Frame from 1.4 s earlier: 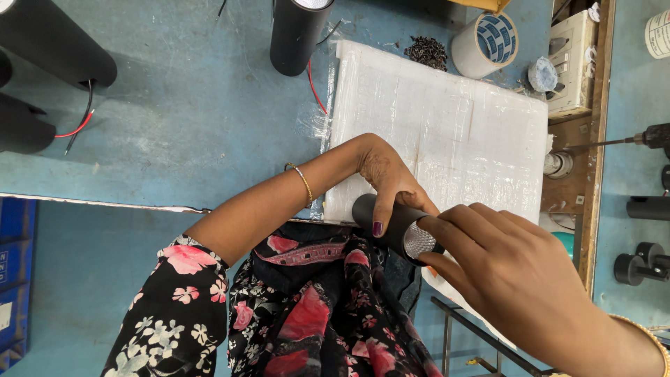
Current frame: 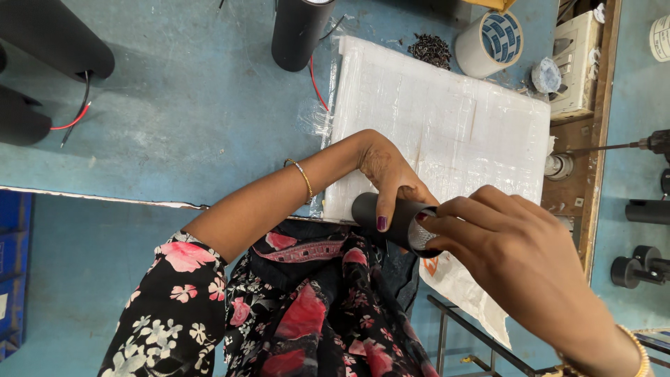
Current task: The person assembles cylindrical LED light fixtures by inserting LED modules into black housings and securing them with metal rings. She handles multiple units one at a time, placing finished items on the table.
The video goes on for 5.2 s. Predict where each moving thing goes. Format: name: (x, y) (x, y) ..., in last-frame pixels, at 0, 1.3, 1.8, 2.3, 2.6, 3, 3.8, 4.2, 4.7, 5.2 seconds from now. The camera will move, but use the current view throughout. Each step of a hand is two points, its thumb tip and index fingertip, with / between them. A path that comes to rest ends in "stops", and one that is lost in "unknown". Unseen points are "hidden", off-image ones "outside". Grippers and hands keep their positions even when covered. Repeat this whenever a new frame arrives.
black cylindrical light housing: (396, 221) (383, 220) (389, 219) (382, 218) (383, 217) (385, 222) (391, 216) (393, 223) (402, 223) (406, 227)
silver reflector cup: (423, 234) (408, 232) (402, 225) (393, 222) (396, 221) (394, 226) (402, 220) (414, 231) (424, 232) (427, 236)
black retaining ring: hidden hidden hidden hidden hidden (475, 28) (473, 211) (438, 240) stops
left hand: (379, 231)/(438, 240) (361, 226)/(413, 233) (357, 227)/(412, 238) (350, 224)/(401, 233) (353, 222)/(405, 233) (352, 226)/(410, 235) (361, 222)/(420, 228) (372, 228)/(432, 226) (379, 229)/(439, 227) (382, 233)/(444, 233)
right hand: (436, 252)/(431, 224) (417, 239)/(409, 211) (469, 152)/(455, 138) outside outside (463, 30)/(466, 24) (463, 239)/(477, 187) (420, 271)/(446, 211) (413, 273)/(440, 213) (427, 277)/(446, 222)

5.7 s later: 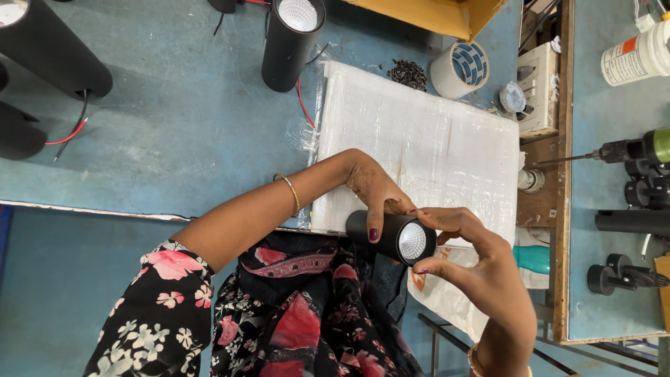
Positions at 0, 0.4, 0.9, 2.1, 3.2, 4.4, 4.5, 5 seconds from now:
black cylindrical light housing: (389, 235) (388, 236) (385, 242) (372, 214) (396, 195) (372, 180) (371, 178) (362, 178)
silver reflector cup: (412, 241) (409, 244) (406, 255) (373, 217) (396, 197) (369, 182) (367, 181) (356, 183)
black retaining ring: (417, 242) (415, 245) (413, 252) (373, 216) (398, 193) (369, 182) (367, 181) (355, 184)
left hand: (370, 240)/(421, 241) (368, 243)/(425, 243) (365, 244)/(413, 245) (382, 196)/(388, 200) (403, 179)/(413, 178) (363, 168)/(365, 148) (361, 175)/(363, 146) (336, 170)/(347, 149)
right hand: (415, 269)/(423, 221) (416, 275)/(423, 228) (406, 277)/(414, 230) (396, 208)/(376, 192) (410, 202)/(407, 181) (389, 195)/(398, 168) (391, 190)/(394, 168) (384, 200)/(388, 174)

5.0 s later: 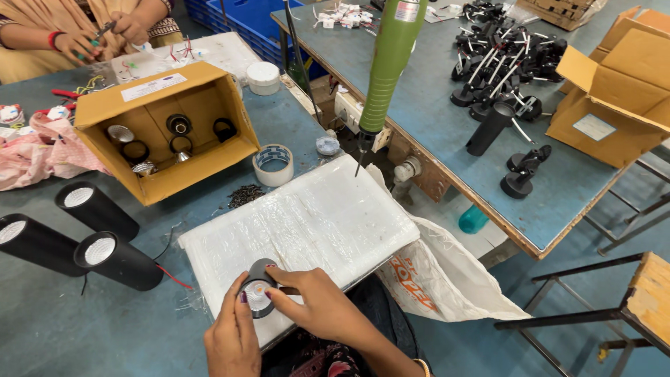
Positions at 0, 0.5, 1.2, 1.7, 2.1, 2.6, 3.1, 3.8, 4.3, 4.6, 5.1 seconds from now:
black cylindrical light housing: (259, 288) (257, 293) (256, 287) (274, 283) (281, 276) (283, 283) (247, 287) (214, 347) outside outside (15, 324)
silver reflector cup: (256, 295) (254, 306) (252, 293) (274, 285) (278, 277) (279, 290) (236, 287) (180, 310) outside outside outside
black retaining ring: (256, 296) (254, 308) (252, 295) (274, 286) (279, 278) (280, 291) (236, 286) (179, 306) (127, 371) outside outside
left hand: (241, 298)/(243, 275) (247, 313)/(235, 283) (235, 298)/(240, 278) (260, 282)/(266, 264) (280, 295)/(259, 267) (272, 289)/(268, 266) (276, 281)/(244, 262) (232, 310)/(215, 289) outside/(237, 357) outside (43, 280)/outside
right hand: (268, 294)/(268, 270) (262, 300)/(268, 280) (262, 286)/(267, 274) (287, 282)/(286, 262) (295, 261)/(290, 257) (301, 296)/(293, 259) (313, 237)/(295, 247) (291, 253)/(283, 265) (292, 257)/(284, 254) (299, 263)/(291, 250) (289, 259)/(282, 267)

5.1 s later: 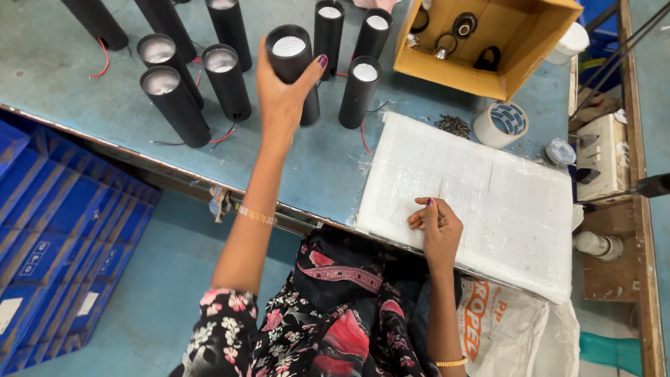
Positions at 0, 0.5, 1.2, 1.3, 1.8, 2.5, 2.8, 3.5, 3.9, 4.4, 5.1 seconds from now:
black cylindrical light housing: (294, 73) (308, 49) stops
silver reflector cup: (288, 46) (308, 32) (309, 26) stops
black retaining ring: (288, 43) (308, 29) (308, 23) stops
black cylindrical light housing: (227, 82) (227, 82) (227, 82) (227, 71) (374, 187) (423, 216) (424, 217) (421, 223) (420, 227) (421, 218) (421, 217)
silver reflector cup: (441, 54) (441, 54) (441, 54) (441, 54) (441, 54) (441, 54) (441, 54) hidden hidden hidden (461, 51)
left hand: (324, 60)/(294, 40) (333, 41)/(296, 14) (257, 77)/(196, 56) (250, 75)/(199, 56) (378, 203)/(377, 167) (417, 240)/(428, 200) (429, 248)/(434, 207) (427, 249)/(429, 218) (425, 254)/(428, 219) (427, 243)/(430, 216) (425, 242)/(431, 218)
right hand: (430, 202)/(416, 202) (429, 203)/(415, 204) (428, 201)/(415, 201) (428, 201)/(415, 202) (429, 204)/(415, 204) (447, 250)/(458, 224) (443, 214)/(451, 186) (420, 60)/(448, 53) (428, 62)/(449, 54) (431, 59)/(452, 50) (444, 52)/(452, 41)

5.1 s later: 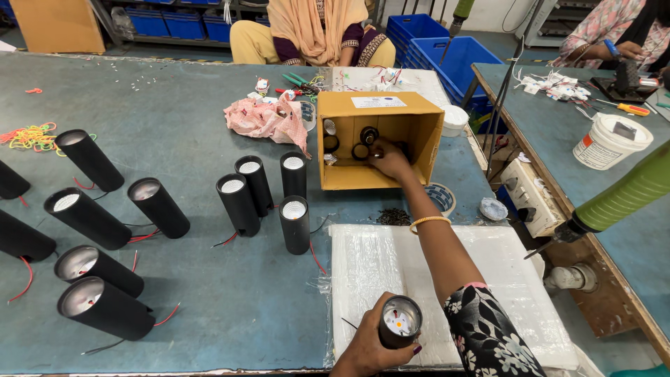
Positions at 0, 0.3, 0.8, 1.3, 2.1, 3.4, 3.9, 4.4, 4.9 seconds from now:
black cylindrical light housing: (399, 323) (401, 321) (399, 328) (405, 334) (408, 351) (406, 348) (394, 348) (396, 342) (409, 350)
silver reflector cup: (376, 153) (396, 146) (453, 297) (458, 301) (413, 347) (406, 347) (407, 345) (407, 345) (412, 353)
left hand: (414, 349)/(410, 315) (419, 349)/(412, 310) (415, 360)/(414, 320) (418, 363)/(416, 321) outside/(416, 331) outside/(422, 334) (407, 375)/(415, 328) (409, 373)/(413, 326) outside/(424, 333)
right hand: (364, 153)/(367, 143) (396, 134)/(392, 135) (446, 279)/(446, 284) (456, 319)/(449, 284) outside/(402, 331) (422, 368)/(407, 338) (413, 367)/(396, 330) (425, 357)/(405, 338) (440, 363)/(414, 339)

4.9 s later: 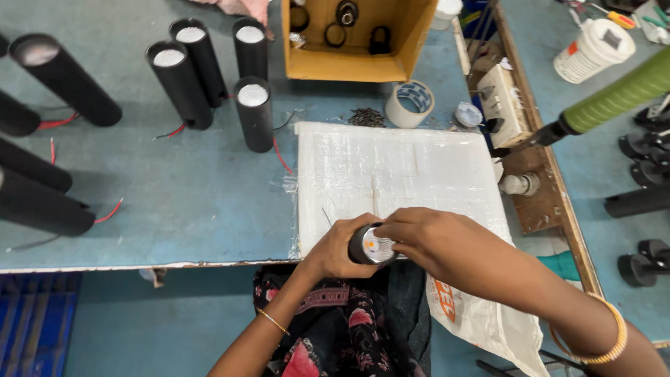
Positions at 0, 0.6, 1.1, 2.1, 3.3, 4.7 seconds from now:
silver reflector cup: (379, 244) (381, 251) (381, 249) (379, 236) (384, 247) (380, 230)
black retaining ring: (380, 39) (380, 39) (380, 39) (380, 39) (376, 28) (411, 225)
left hand: (375, 270)/(386, 229) (378, 274)/(387, 231) (381, 273)/(387, 228) (382, 262)/(387, 223) (380, 272)/(386, 235) (385, 257)/(383, 221)
right hand: (401, 253)/(378, 233) (396, 270)/(376, 240) (391, 265)/(381, 237) (387, 247)/(380, 227) (367, 42)/(365, 30) (421, 247)/(415, 201)

